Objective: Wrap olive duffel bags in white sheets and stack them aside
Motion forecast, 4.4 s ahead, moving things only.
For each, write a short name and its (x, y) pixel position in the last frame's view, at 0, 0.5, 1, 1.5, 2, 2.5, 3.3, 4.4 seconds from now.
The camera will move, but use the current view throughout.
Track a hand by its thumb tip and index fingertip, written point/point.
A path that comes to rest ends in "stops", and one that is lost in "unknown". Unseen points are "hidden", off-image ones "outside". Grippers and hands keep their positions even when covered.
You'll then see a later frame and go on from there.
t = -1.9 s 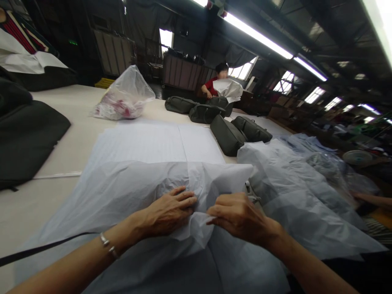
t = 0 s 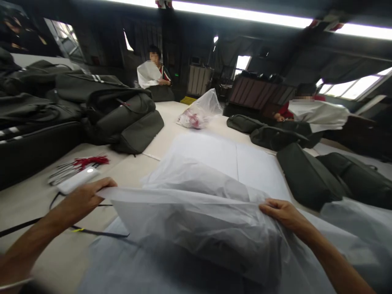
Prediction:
olive duffel bag in white wrapping sheet: (205, 216) (212, 214) (227, 214) (222, 212) (219, 208) (220, 205) (222, 206) (219, 203)
left hand: (111, 187)/(115, 190) (213, 161)/(221, 159) (263, 219)/(254, 226) (240, 195)/(238, 195) (258, 263)/(275, 243) (253, 247)/(268, 231) (252, 243)/(266, 231) (254, 242)/(263, 219)
right hand: (260, 207)/(271, 216) (268, 208)/(272, 215) (278, 229)/(277, 230) (263, 203)/(272, 211) (261, 201)/(266, 205) outside/(370, 273) (373, 248)/(376, 262) (268, 212)/(257, 200)

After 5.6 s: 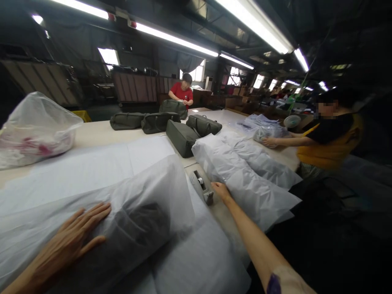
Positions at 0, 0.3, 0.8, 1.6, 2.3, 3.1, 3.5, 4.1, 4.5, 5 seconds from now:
olive duffel bag in white wrapping sheet: (98, 229) (95, 237) (95, 238) (52, 269) (72, 246) (59, 267) outside outside outside outside
left hand: (102, 232)/(112, 211) (104, 234)/(111, 212) (107, 234)/(112, 213) (113, 237)/(113, 214) (111, 238)/(112, 213) (115, 235)/(110, 222) outside outside outside outside
right hand: (210, 183)/(211, 187) (205, 185)/(208, 189) (214, 198)/(218, 200) (110, 215)/(114, 212) (117, 204)/(100, 199) (101, 200)/(107, 190) outside/(2, 230) outside outside outside

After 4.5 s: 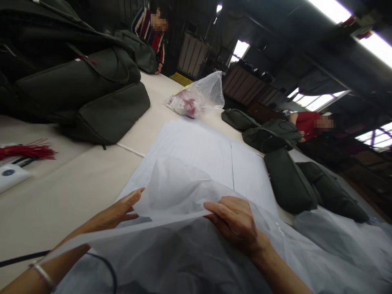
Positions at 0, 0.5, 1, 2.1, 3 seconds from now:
olive duffel bag in white wrapping sheet: (196, 241) (195, 240) (205, 246) (245, 264) (235, 251)
left hand: (139, 192)/(143, 192) (126, 201)/(122, 208) (123, 224)/(121, 228) (220, 241)/(221, 216) (203, 215)/(204, 200)
right hand: (208, 214)/(207, 208) (204, 194)/(204, 197) (203, 191)/(203, 194) (261, 264)/(254, 218) outside/(329, 277)

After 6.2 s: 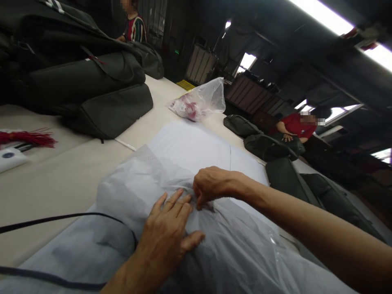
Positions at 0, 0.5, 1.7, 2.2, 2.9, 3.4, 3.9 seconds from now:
olive duffel bag in white wrapping sheet: (205, 245) (206, 230) (216, 256) (226, 266) (244, 284) outside (264, 292)
left hand: (201, 228)/(194, 210) (201, 228)/(194, 211) (174, 173)/(166, 175) unknown
right hand: (199, 209)/(201, 201) (200, 185)/(195, 169) (332, 284)/(300, 251) unknown

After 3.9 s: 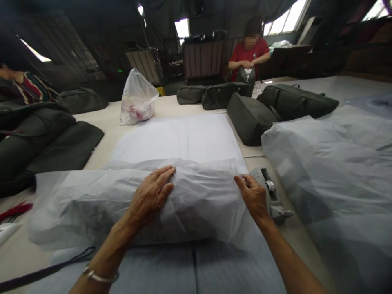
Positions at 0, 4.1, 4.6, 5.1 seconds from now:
olive duffel bag in white wrapping sheet: (150, 204) (379, 199) (325, 170) (354, 171)
right hand: (238, 177)/(241, 179) (330, 234)/(300, 216) (297, 202)/(282, 195) (281, 180)/(275, 180)

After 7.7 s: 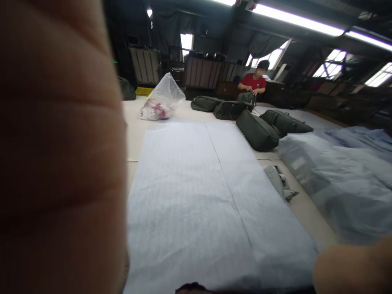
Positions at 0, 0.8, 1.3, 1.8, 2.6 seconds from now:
white wrapping sheet: (199, 196) (199, 196) (199, 196) (192, 189) (186, 186)

